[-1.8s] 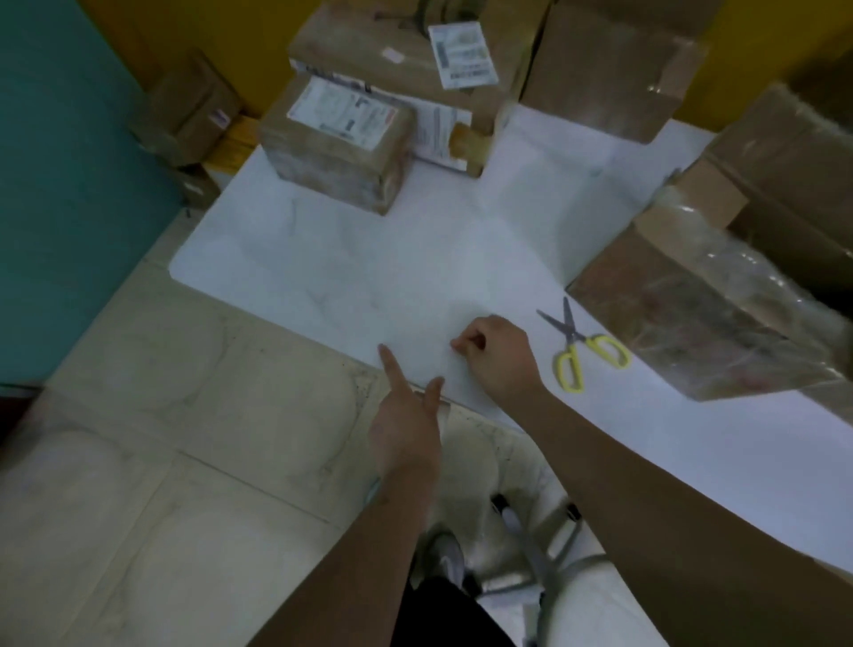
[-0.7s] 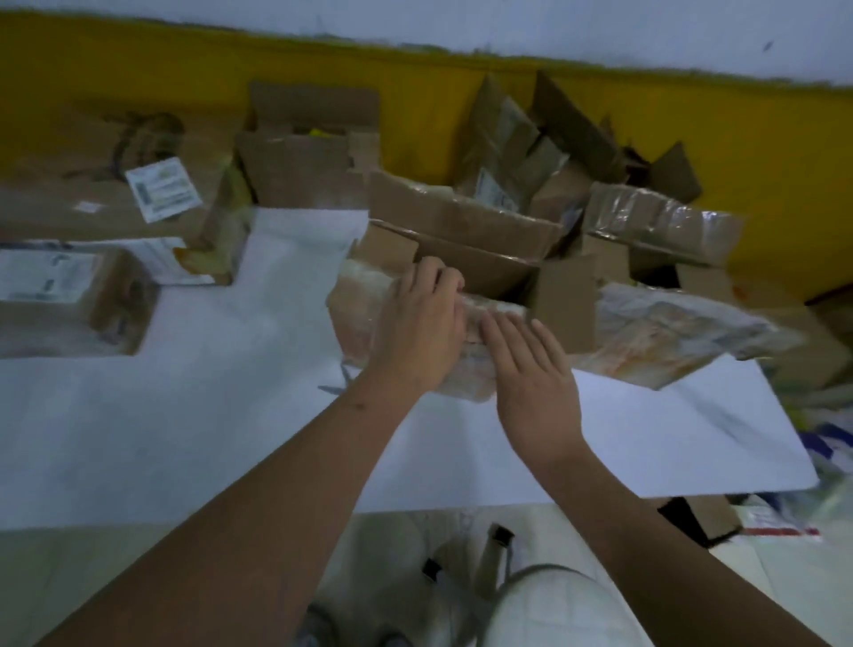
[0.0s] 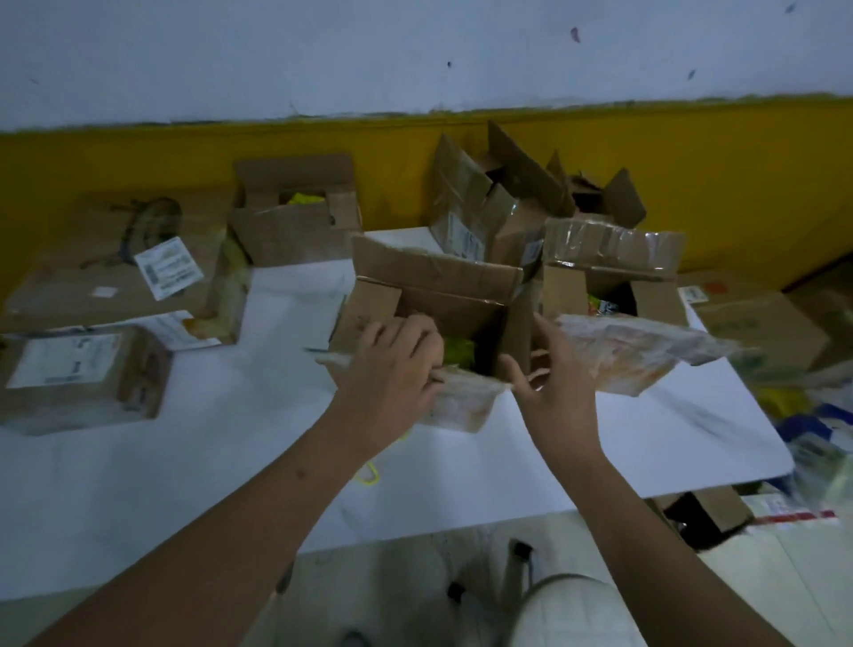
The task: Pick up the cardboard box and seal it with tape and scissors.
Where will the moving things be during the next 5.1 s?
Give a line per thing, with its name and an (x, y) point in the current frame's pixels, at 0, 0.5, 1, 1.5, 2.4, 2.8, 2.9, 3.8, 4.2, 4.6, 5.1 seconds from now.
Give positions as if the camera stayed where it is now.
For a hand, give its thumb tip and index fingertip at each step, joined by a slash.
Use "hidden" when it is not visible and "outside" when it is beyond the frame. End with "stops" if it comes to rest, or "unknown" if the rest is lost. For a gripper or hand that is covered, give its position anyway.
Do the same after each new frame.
tape-covered brown cardboard box: (426, 340) (425, 339) (427, 358) (421, 357) (416, 348) stops
roll of clear tape: hidden hidden hidden hidden (261, 580) (223, 595) (208, 589) (437, 268) (451, 315) (427, 315) (436, 304)
left hand: (438, 385)/(430, 358) (481, 360)/(442, 351) (413, 324)/(396, 309) (382, 309)/(381, 278) (248, 533)/(225, 553) (221, 528)/(224, 550) (223, 517)/(227, 532) (476, 248)/(475, 254) (475, 287)/(466, 305) (448, 280)/(443, 295) (462, 280)/(452, 291)
right hand: (502, 351)/(525, 310) (523, 272)/(521, 270) (471, 322)/(480, 326) (461, 318)/(474, 294) (270, 513)/(265, 499) (215, 521)/(226, 536) (218, 504)/(225, 510) (527, 285)/(525, 279) (533, 317)/(525, 317) (511, 321)/(496, 315) (502, 344)/(503, 325)

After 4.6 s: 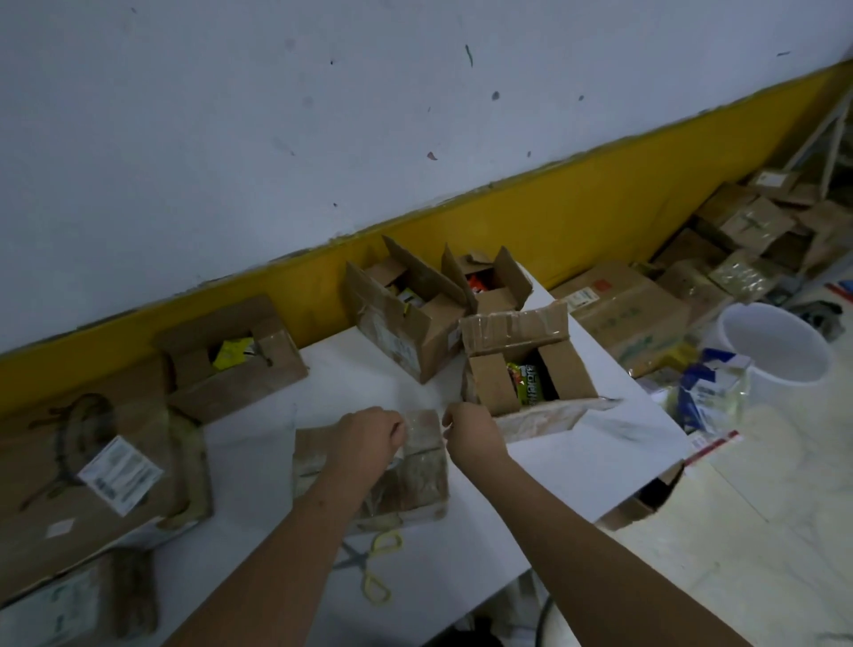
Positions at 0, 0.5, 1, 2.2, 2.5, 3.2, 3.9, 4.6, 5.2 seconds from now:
tape-covered brown cardboard box: (373, 471) (373, 471) (367, 467) (365, 458) (326, 428) (347, 372) stops
roll of clear tape: (392, 454) (397, 441) (402, 429) (263, 483) (260, 511) (319, 455) (317, 450) (317, 450) (328, 446)
yellow-handled scissors: (368, 562) (368, 562) (368, 562) (368, 562) (368, 562) (368, 562) (368, 562) (387, 534) (372, 444)
left hand: (400, 418)/(399, 429) (411, 414)/(405, 421) (418, 421)/(394, 416) (280, 468)/(259, 492) (268, 477)/(251, 506) (316, 443)/(323, 453) (298, 449)/(294, 458) (294, 474)/(298, 475) (334, 432)/(319, 428)
right hand: (460, 431)/(447, 427) (459, 447)/(454, 426) (436, 455)/(435, 446) (406, 414)/(415, 427) (330, 377)/(343, 342) (316, 420)/(320, 356) (331, 471)/(335, 458) (382, 545)/(395, 524) (357, 455)/(382, 448)

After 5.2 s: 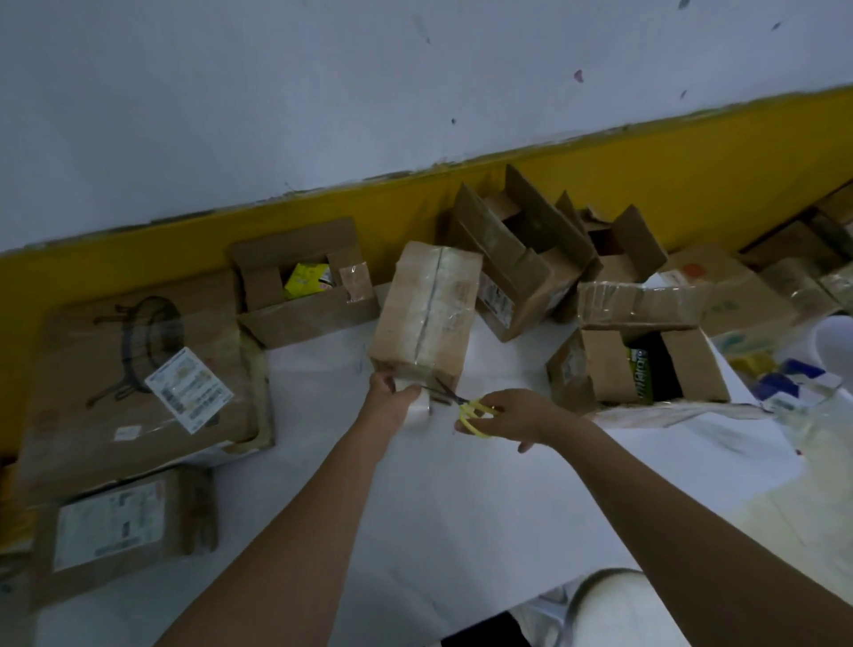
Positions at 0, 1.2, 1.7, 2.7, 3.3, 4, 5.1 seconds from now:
tape-covered brown cardboard box: (426, 317) (426, 317) (426, 317) (426, 317) (426, 317) (426, 317) (386, 400)
roll of clear tape: (412, 400) (376, 484) (370, 510) outside stops
yellow-handled scissors: (462, 407) (462, 474) (453, 475) stops
left hand: (421, 387)/(401, 378) (389, 442)/(389, 448) (359, 486)/(364, 485) (384, 603)/(378, 605) (368, 599)/(349, 577) (369, 447)/(355, 409) (362, 408)/(358, 421)
right hand: (456, 420)/(473, 414) (480, 479)/(486, 471) (368, 544)/(382, 539) (401, 642)/outside outside/(390, 610) (428, 421)/(445, 364) (401, 413)/(424, 408)

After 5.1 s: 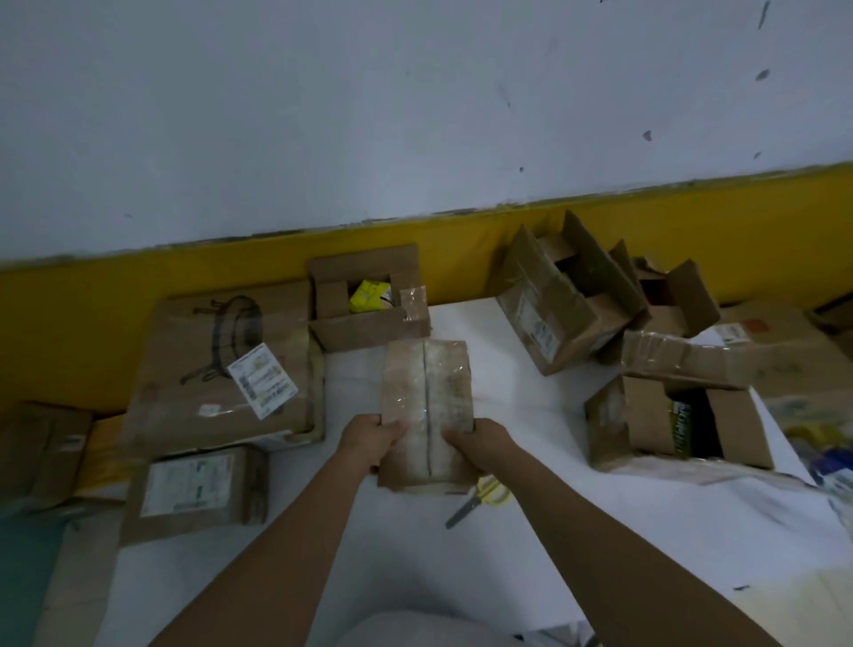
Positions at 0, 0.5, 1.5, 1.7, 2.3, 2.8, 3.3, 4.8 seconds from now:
tape-covered brown cardboard box: (428, 415) (428, 414) (428, 415) (428, 415) (428, 415) (428, 415) (428, 415) (486, 404)
roll of clear tape: outside outside outside outside outside (373, 483) (325, 442) (463, 419)
left hand: (408, 420)/(402, 431) (390, 404)/(387, 427) (348, 498)/(356, 519) (319, 624)/outside outside (409, 477)/(409, 439) (370, 436)/(330, 432) (471, 433)/(453, 393)
right hand: (441, 430)/(462, 428) (450, 397)/(460, 424) (397, 499)/(387, 490) (404, 608)/(380, 598) (379, 641)/(380, 635) (426, 447)/(427, 440) (493, 431)/(491, 431) (488, 405)/(526, 376)

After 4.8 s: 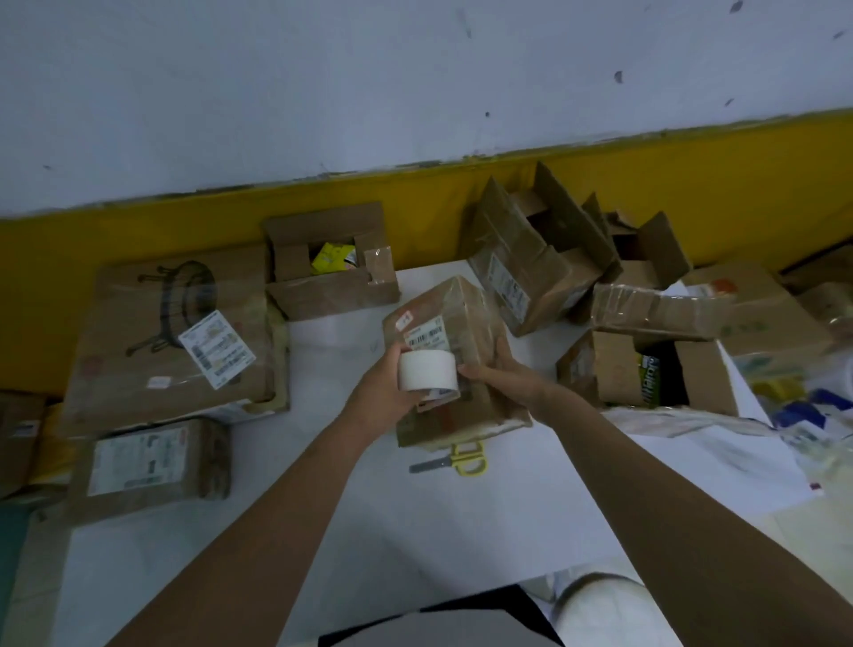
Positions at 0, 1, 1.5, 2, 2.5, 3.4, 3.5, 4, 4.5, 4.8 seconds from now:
tape-covered brown cardboard box: (453, 363) (458, 257) (420, 241) (412, 264) (411, 340) (420, 334) (417, 325) (423, 320) (443, 329) (440, 330)
roll of clear tape: (428, 378) (302, 267) (368, 208) (395, 229) (412, 336) (364, 366) (371, 347) (434, 328) (428, 343) (436, 337)
left hand: (437, 392)/(418, 351) (326, 256)/(325, 272) (339, 215)/(351, 224) (351, 228)/(353, 245) (390, 349)/(376, 349) (347, 380)/(341, 351) (367, 360)/(352, 349) (424, 340)/(380, 332) (402, 359)/(390, 315) (428, 337)/(409, 322)
right hand: (454, 362)/(495, 334) (539, 245)/(491, 256) (452, 198)/(467, 201) (462, 228)/(449, 236) (445, 321)/(441, 331) (450, 317)/(440, 332) (456, 319)/(442, 334) (468, 316)/(463, 326) (497, 324)/(482, 345) (496, 325)/(481, 353)

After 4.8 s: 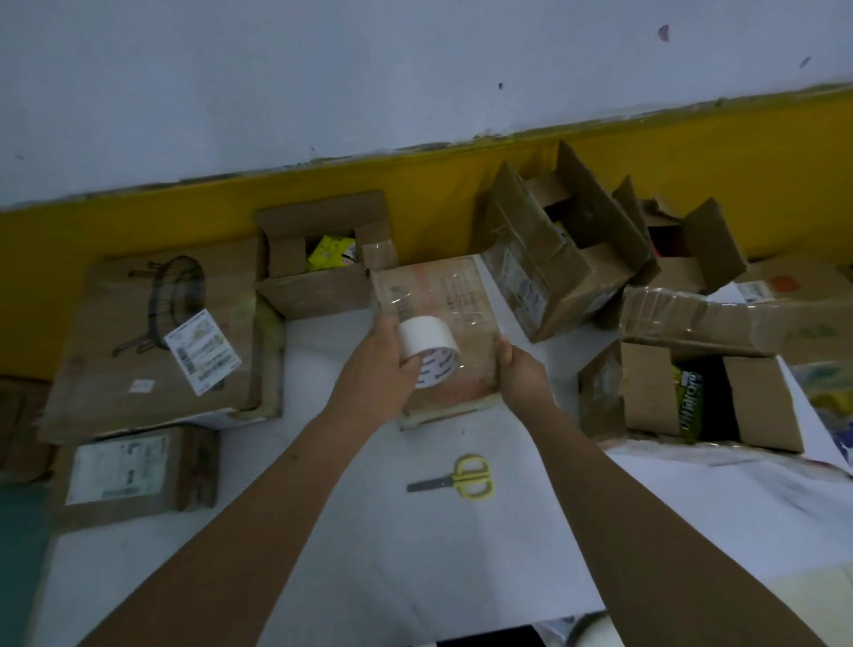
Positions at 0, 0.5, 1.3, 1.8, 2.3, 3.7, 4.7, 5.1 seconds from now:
tape-covered brown cardboard box: (437, 340) (423, 341) (415, 336) (439, 342) (444, 345) (437, 350) stops
roll of clear tape: (428, 351) (431, 331) (360, 347) (455, 359) (474, 351) (385, 358) (375, 364) (305, 384)
yellow-handled scissors: (456, 479) (456, 479) (456, 479) (456, 479) (456, 479) (456, 501) (426, 404) (387, 455)
left hand: (421, 349)/(400, 331) (418, 333)/(416, 301) (355, 362)/(351, 354) (432, 374)/(395, 331) (453, 356)/(435, 326) (421, 351)/(402, 336) (416, 355)/(410, 356) (350, 357)/(346, 364)
right hand: (504, 334)/(488, 364) (482, 347)/(479, 363) (488, 359)/(463, 381) (490, 349)/(477, 347) (488, 368)/(482, 365) (475, 510)/(488, 509) (421, 389)/(405, 430) (372, 469)/(380, 490)

